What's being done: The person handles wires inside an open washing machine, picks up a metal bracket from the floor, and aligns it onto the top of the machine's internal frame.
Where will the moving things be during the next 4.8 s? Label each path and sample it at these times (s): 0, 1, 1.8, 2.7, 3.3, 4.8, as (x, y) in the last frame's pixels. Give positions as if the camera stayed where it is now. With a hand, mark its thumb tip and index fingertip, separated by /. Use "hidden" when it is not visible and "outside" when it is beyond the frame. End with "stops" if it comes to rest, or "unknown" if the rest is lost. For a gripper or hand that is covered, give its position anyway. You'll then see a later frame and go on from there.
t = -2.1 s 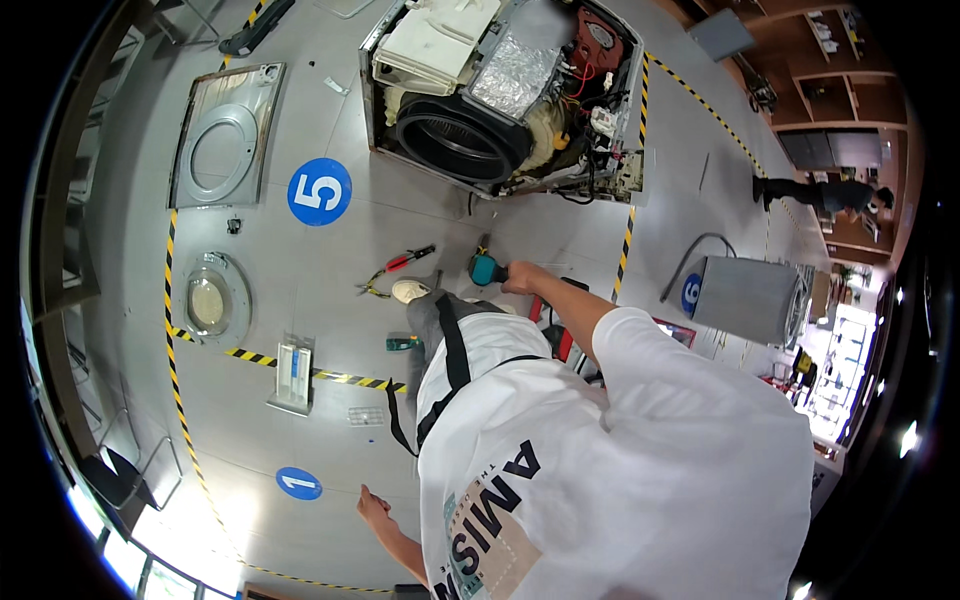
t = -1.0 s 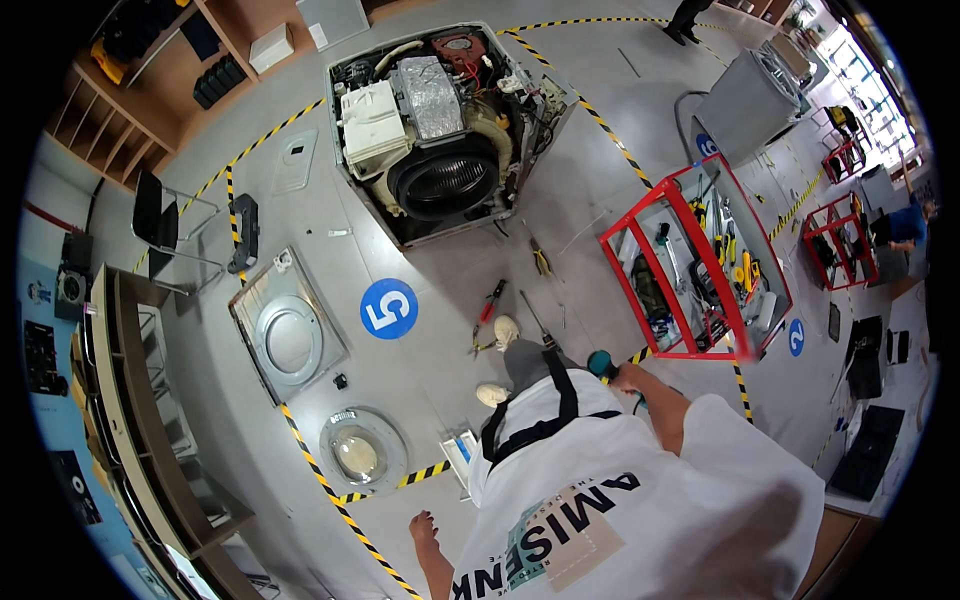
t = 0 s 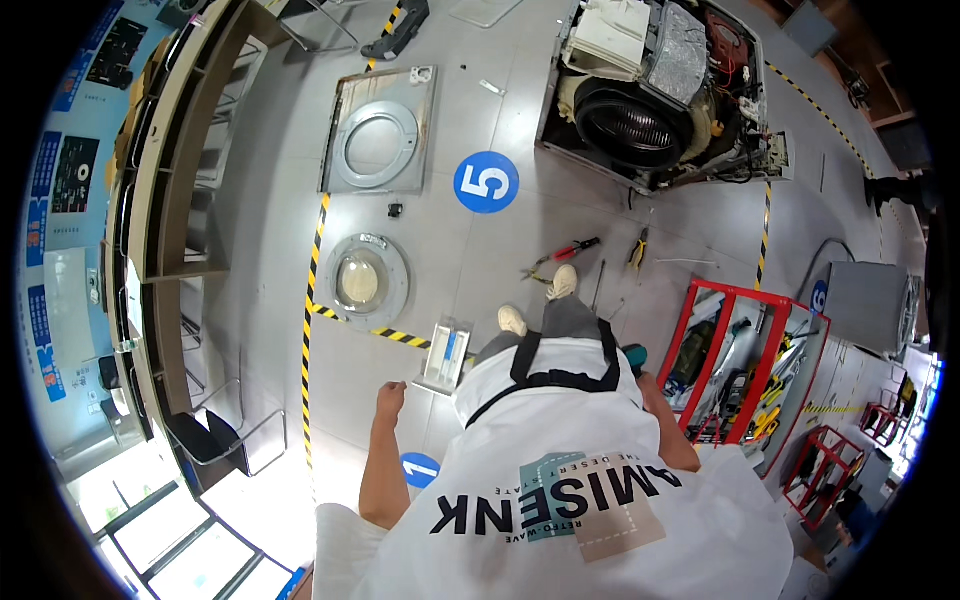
teal cordless drill with short bit and strap: (634, 358) (548, 442) (501, 469) (477, 448) (450, 421) (449, 418)
left hand: (403, 383)/(403, 388) (389, 240)/(385, 241) (438, 254)/(433, 252) (570, 381)/(572, 375) (557, 396)/(566, 396) (575, 426)/(586, 420)
right hand: (625, 376)/(627, 381) (526, 444)/(523, 447) (484, 468)/(478, 470) (475, 448)/(473, 452) (448, 420)/(446, 417) (452, 415)/(442, 414)

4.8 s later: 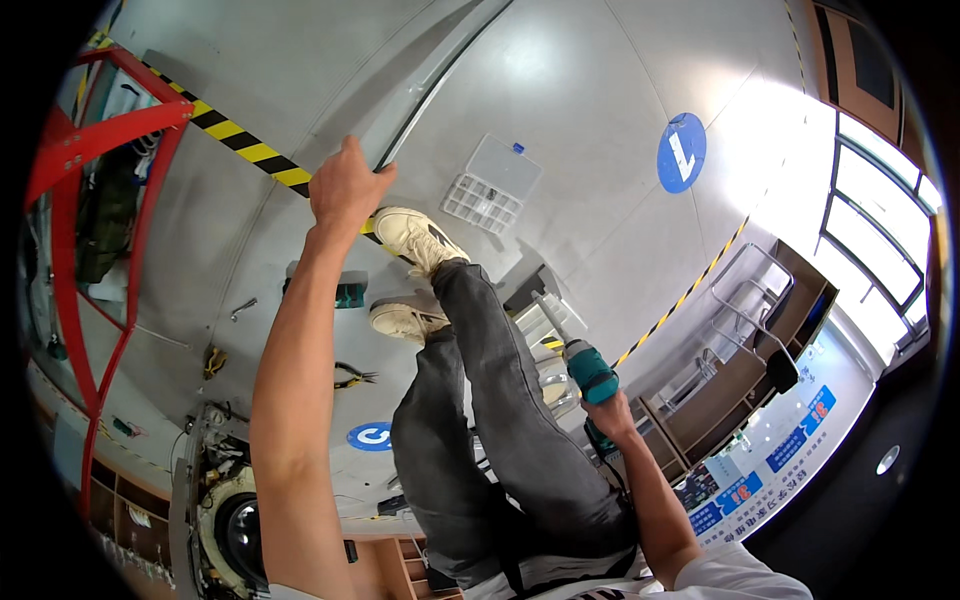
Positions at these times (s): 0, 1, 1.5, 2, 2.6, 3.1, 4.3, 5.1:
teal cordless drill with short bit and strap: (593, 374) (654, 329) (602, 294) (439, 472) (339, 519) (300, 497) (342, 533) (302, 526)
long gray metal bracket: (426, 84) hidden outside outside outside outside outside (278, 593)
left hand: (388, 171)/(354, 160) outside outside outside outside outside outside outside
right hand: (583, 400)/(593, 392) (657, 374)/(659, 354) (639, 331)/(639, 313) (518, 464)/(530, 452) (405, 522)/(408, 515) (361, 505)/(356, 495) (380, 538)/(380, 530) (334, 543)/(333, 529)

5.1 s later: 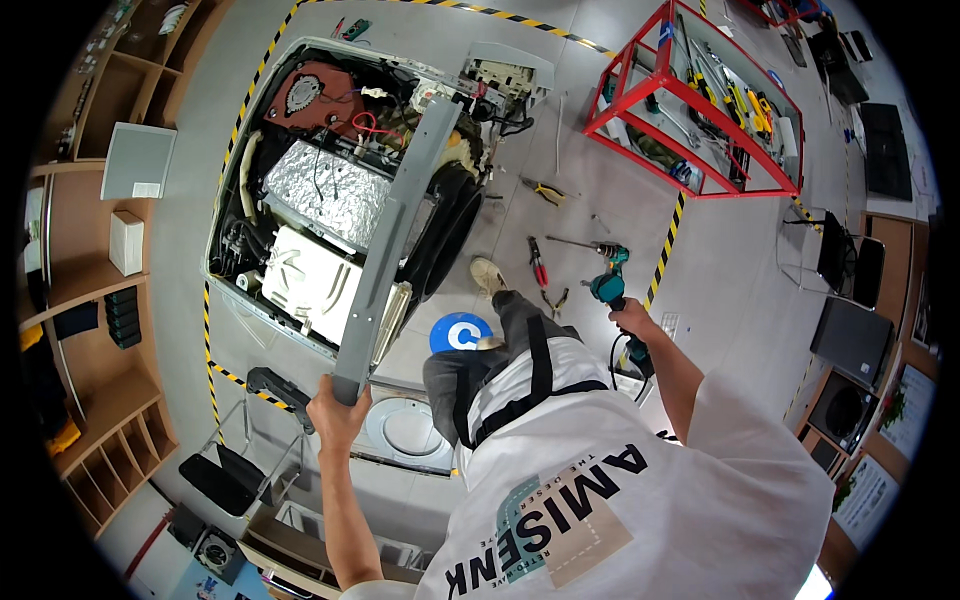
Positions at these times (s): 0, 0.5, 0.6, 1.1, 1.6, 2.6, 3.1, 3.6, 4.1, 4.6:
teal cordless drill with short bit and strap: (610, 289) (612, 303) (611, 305) (604, 315) (613, 315) (615, 307) (619, 287) (616, 271) (609, 276) (606, 290)
long gray metal bracket: (391, 240) (397, 222) (396, 217) (406, 215) (404, 215) (403, 212) (400, 234) (392, 237) (397, 234) (396, 222)
left hand: (365, 388)/(341, 391) (357, 358)/(333, 357) (357, 355)/(333, 354) (367, 351)/(342, 351) (366, 347)/(341, 347) (364, 336)/(338, 322) (340, 368)/(348, 365) (341, 351)/(348, 354) (345, 352)/(347, 356) (387, 296)/(359, 275)
right hand: (611, 317)/(615, 314) (610, 328)/(612, 322) (609, 331)/(611, 326) (601, 341)/(603, 336) (610, 341)/(612, 335) (611, 334)/(612, 328) (617, 316)/(621, 316) (618, 296)/(621, 296) (611, 304)/(614, 304) (606, 316)/(609, 315)

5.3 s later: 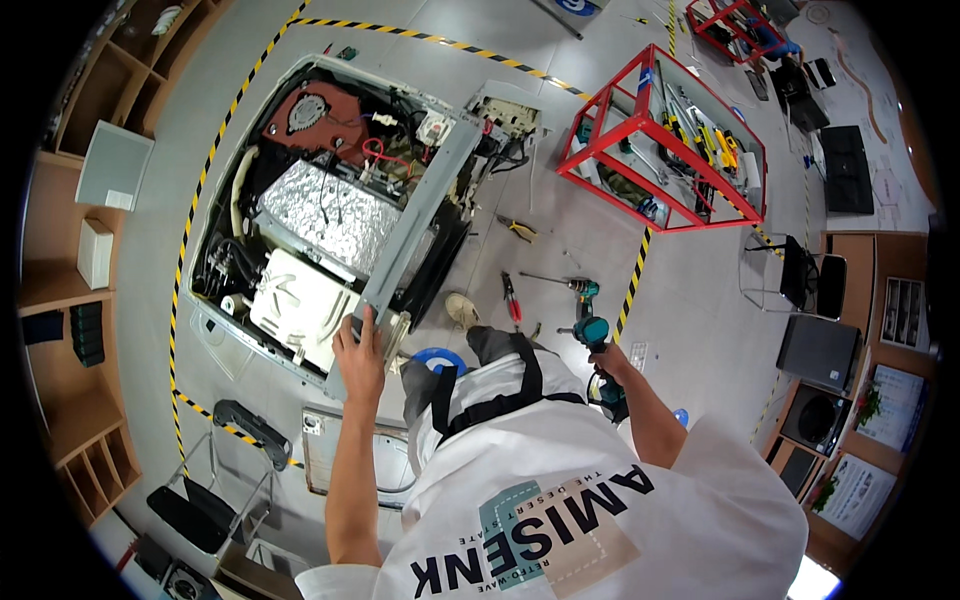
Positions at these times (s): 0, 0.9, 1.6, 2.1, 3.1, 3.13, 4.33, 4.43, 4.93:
left hand: (376, 333)/(369, 306) (398, 298)/(371, 268) (409, 256)/(409, 223) (399, 258)/(411, 223) (396, 268)/(414, 228) (396, 268)/(413, 228) (401, 258)/(410, 228) stops

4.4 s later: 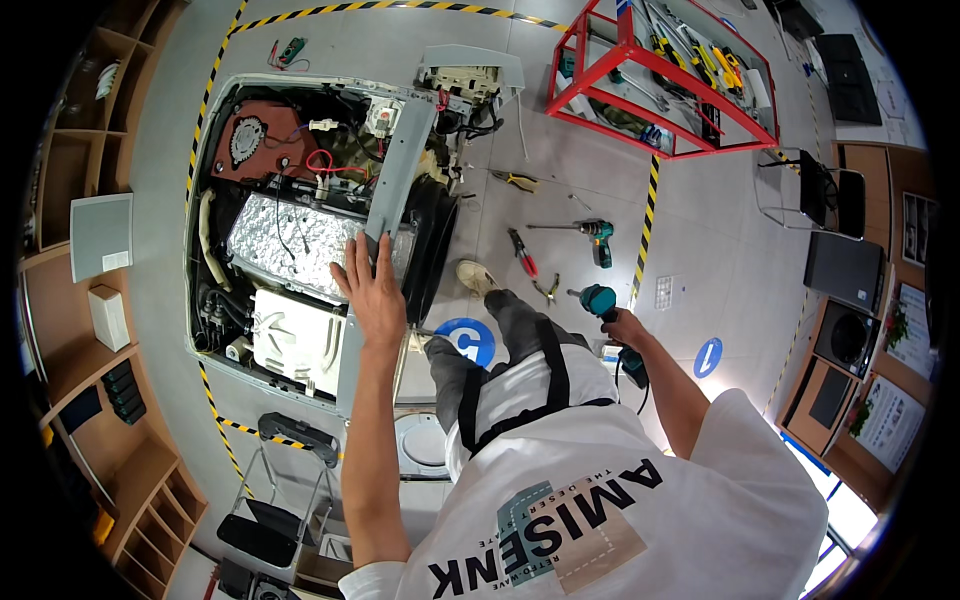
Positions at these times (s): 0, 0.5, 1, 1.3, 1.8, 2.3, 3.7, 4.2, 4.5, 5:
teal cordless drill with short bit and strap: (600, 303) (602, 304) (600, 301) (599, 302) (597, 302) (596, 298) (596, 288) (598, 290) (597, 293) (585, 290)
long gray metal bracket: (379, 235) (380, 234) (371, 229) (351, 220) (366, 227) (366, 233) (368, 275) (361, 264) (373, 269) (380, 246)
left hand: (385, 267)/(385, 237) (381, 272)/(383, 240) (371, 271)/(362, 239) (341, 258)/(335, 236) (351, 259)/(347, 240) (354, 259)/(348, 240) (366, 324)/(348, 327) (369, 323)/(354, 325) (375, 328)/(361, 331) (376, 324)/(362, 327)
right hand: (601, 329)/(605, 322) (603, 329)/(606, 322) (600, 328)/(604, 321) (600, 328)/(603, 322) (599, 328)/(601, 322) (598, 325)/(600, 319) (599, 315)/(601, 310) (600, 317)/(603, 314) (598, 319)/(602, 315) (586, 314)/(591, 311)

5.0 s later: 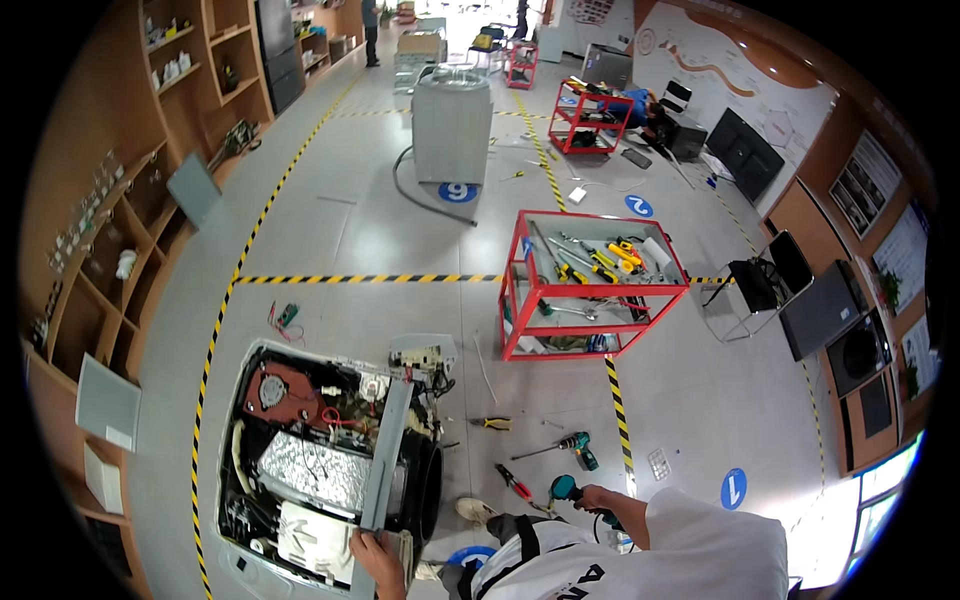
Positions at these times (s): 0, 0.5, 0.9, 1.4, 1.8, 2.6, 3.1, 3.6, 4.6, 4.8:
teal cordless drill with short bit and strap: (567, 490) (565, 488) (573, 491) (577, 489) (577, 489) (575, 490) (575, 485) (577, 465) (556, 473) (556, 472)
long gray metal bracket: (381, 477) (381, 474) (379, 490) (378, 489) (377, 484) (376, 488) (372, 494) (371, 516) (375, 490) (373, 488)
left hand: (384, 536)/(373, 537) (385, 538)/(374, 540) (387, 536)/(375, 538) (389, 533)/(380, 537) (386, 534)/(377, 539) (383, 532)/(374, 536) (384, 529)/(369, 529) (378, 594)/outside (382, 570)/(351, 566) (376, 571)/(348, 566)
right hand: (573, 509)/(578, 505) (572, 508)/(577, 505) (582, 511)/(586, 507) (586, 509)/(589, 504) (586, 509)/(588, 504) (585, 509)/(587, 504) (586, 504)/(587, 500) (590, 481)/(588, 477) (567, 493)/(570, 487) (566, 493)/(569, 488)

